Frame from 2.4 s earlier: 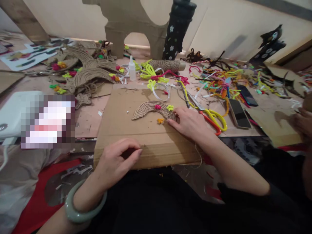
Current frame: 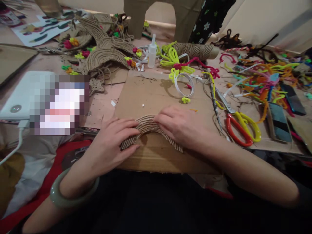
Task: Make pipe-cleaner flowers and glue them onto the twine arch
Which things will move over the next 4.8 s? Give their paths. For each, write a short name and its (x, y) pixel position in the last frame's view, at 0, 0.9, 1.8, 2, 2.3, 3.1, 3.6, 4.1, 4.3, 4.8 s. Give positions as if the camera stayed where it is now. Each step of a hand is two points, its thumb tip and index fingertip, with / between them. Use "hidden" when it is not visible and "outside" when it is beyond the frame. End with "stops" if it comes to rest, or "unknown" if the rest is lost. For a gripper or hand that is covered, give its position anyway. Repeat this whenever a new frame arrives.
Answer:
twine-covered crescent arch: (150, 123) (165, 144) (172, 157) (172, 157) (173, 156) (164, 125) (159, 124) (161, 126) (164, 129) (171, 132)
left hand: (136, 142)/(141, 133) (128, 135)/(122, 118) (160, 141)/(159, 145) (161, 141)/(159, 145) (160, 139)/(160, 138) (153, 109)/(152, 108) (153, 106)/(149, 110) (150, 114)/(147, 113) (153, 127)/(150, 120) (154, 152)/(167, 134)
right hand: (160, 121)/(158, 121) (160, 132)/(170, 127) (166, 141)/(165, 133) (165, 142)/(163, 133) (166, 136)/(163, 127) (160, 106)/(159, 100) (153, 108)/(154, 101) (156, 106)/(155, 99) (160, 108)/(158, 96) (172, 151)/(164, 144)

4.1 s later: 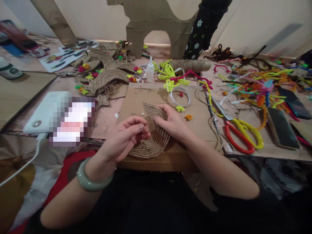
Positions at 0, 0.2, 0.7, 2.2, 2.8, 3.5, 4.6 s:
twine-covered crescent arch: (159, 135) (162, 138) (164, 142) (156, 145) (166, 165) (169, 157) (170, 181)
left hand: (147, 125)/(145, 124) (150, 137)/(147, 130) (151, 160)/(158, 143) (140, 137)/(137, 122) (157, 150)/(151, 147) (161, 156)/(158, 154) (163, 158)/(158, 157)
right hand: (154, 117)/(153, 110) (158, 119)/(156, 108) (166, 158)/(160, 152) (159, 133)/(156, 122) (163, 153)/(162, 132) (165, 157)/(160, 144) (165, 159)/(161, 141)

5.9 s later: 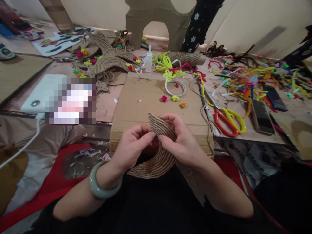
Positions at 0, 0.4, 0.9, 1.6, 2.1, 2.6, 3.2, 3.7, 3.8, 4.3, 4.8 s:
twine-covered crescent arch: (166, 152) (165, 152) (156, 127) (134, 127) (129, 120) (120, 115) (110, 108) (107, 105) (106, 105) (99, 100) (101, 118)
small glue bottle with yellow label: (149, 60) (149, 60) (149, 60) (149, 60) (149, 60) (149, 60) (149, 60) (149, 59) (149, 60) (150, 58) (173, 117)
left hand: (157, 132)/(154, 135) (156, 129)/(156, 131) (166, 144)/(165, 135) (149, 124)/(144, 123) (150, 123)/(147, 122) (146, 121)/(138, 118) (132, 115)/(126, 114) (124, 108)/(124, 110) (123, 107)/(125, 110) (120, 103)/(117, 103) (130, 122)/(124, 119)
right hand: (160, 137)/(158, 119) (162, 132)/(165, 116) (182, 115)/(186, 112) (164, 122)/(168, 120) (157, 125)/(160, 125) (158, 126)/(157, 123) (152, 110)/(149, 105) (150, 67)/(151, 63) (148, 67)/(150, 64) (146, 71)/(148, 58) (173, 126)/(170, 112)

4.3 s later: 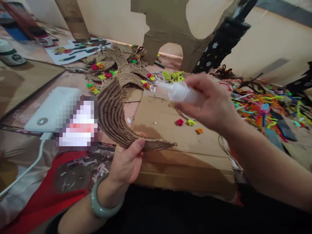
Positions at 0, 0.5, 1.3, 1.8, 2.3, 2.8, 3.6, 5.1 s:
twine-covered crescent arch: (122, 132) (129, 164) (129, 178) (128, 175) (135, 162) (140, 157) (146, 159) (149, 154)
small glue bottle with yellow label: (184, 94) (234, 190) outside outside outside outside outside hidden
left hand: (146, 138)/(139, 134) (164, 172)/(152, 162) (172, 190)/(161, 176) (170, 194)/(154, 176) (177, 189)/(149, 156) (176, 186)/(153, 153) (182, 185)/(159, 161) (177, 177)/(162, 161)
right hand: (174, 102)/(177, 89) (216, 182)/(210, 162) (234, 211)/(225, 191) (230, 216)/(222, 202) (228, 220)/(223, 203) (230, 217)/(225, 197) (243, 218)/(229, 203) (237, 210)/(234, 203)

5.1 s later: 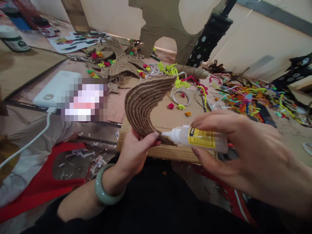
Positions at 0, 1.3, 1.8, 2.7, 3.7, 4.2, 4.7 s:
small glue bottle with yellow label: (199, 138) (204, 129) (204, 130) (203, 134) (207, 136) (206, 138) (227, 130)
right hand: (198, 142)/(193, 132) (185, 139)/(196, 119) (188, 141)/(197, 120) (187, 140)/(196, 127) (189, 146)/(200, 125) (191, 148)/(202, 127) (219, 138)/(228, 120)

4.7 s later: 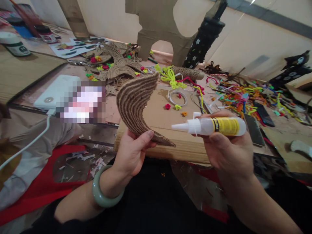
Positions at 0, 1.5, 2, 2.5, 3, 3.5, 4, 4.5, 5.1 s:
twine-covered crescent arch: (133, 117) (121, 113) (127, 115) (135, 119) (137, 120) (133, 120) (132, 120) (132, 120) (134, 122)
small glue bottle with yellow label: (214, 126) (162, 105) stops
left hand: (155, 130)/(145, 124) (138, 121)/(133, 120) (145, 124)/(141, 122) (153, 129)/(152, 127) (154, 128)/(153, 127) (155, 128)/(153, 122) (153, 128)/(152, 124) (155, 130)/(153, 127) (156, 131)/(152, 127)
right hand: (209, 135)/(217, 117) (159, 112)/(161, 107) (169, 119)/(168, 117) (165, 131)/(163, 133) (164, 129)/(165, 134) (164, 129)/(161, 133) (163, 129)/(160, 134) (162, 132)/(161, 136) (162, 133)/(160, 136)

